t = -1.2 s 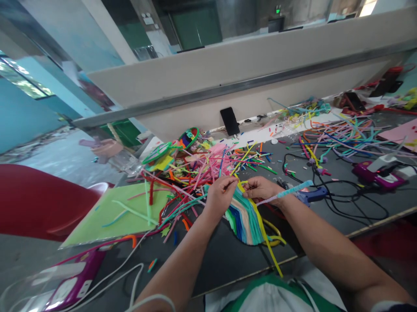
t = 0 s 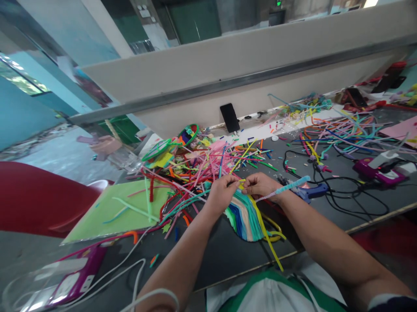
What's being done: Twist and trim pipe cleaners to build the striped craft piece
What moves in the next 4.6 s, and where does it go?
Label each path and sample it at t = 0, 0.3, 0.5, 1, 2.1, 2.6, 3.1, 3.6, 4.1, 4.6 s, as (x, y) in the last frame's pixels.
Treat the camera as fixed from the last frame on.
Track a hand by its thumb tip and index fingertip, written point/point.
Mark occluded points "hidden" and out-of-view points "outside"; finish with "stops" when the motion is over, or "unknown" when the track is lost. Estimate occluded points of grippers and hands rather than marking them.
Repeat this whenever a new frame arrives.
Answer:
striped pipe cleaner craft piece: (244, 215) (243, 215) (243, 215) (241, 215) (239, 233) (241, 237) (241, 238) (242, 240) (244, 238) (243, 225)
left hand: (239, 182)/(240, 184) (240, 183)/(240, 185) (241, 183)/(240, 186) (238, 183)/(238, 186) (244, 196)/(240, 199) (248, 201)/(244, 202) (249, 202)/(247, 202) (251, 201)/(249, 203) (254, 202)/(245, 203) (242, 188)/(239, 184)
right hand: (241, 193)/(247, 193) (242, 193)/(246, 193) (241, 193)/(245, 193) (245, 192)/(247, 189) (249, 200)/(243, 197) (247, 200)/(246, 199) (250, 205)/(248, 204) (254, 206)/(250, 208) (244, 189)/(246, 191) (245, 188)/(244, 185)

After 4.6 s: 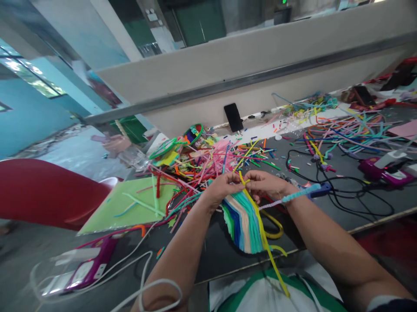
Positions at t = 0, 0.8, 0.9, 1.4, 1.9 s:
striped pipe cleaner craft piece: (245, 221) (238, 166) (240, 163) (254, 138) (240, 150)
left hand: (245, 185)/(242, 182) (238, 161)/(242, 154) (243, 156)/(245, 147) (248, 168)/(247, 163) (239, 169)/(239, 168)
right hand: (247, 185)/(247, 183) (270, 155)/(261, 160) (266, 162)/(261, 163) (277, 152)/(274, 150) (267, 158)/(264, 157)

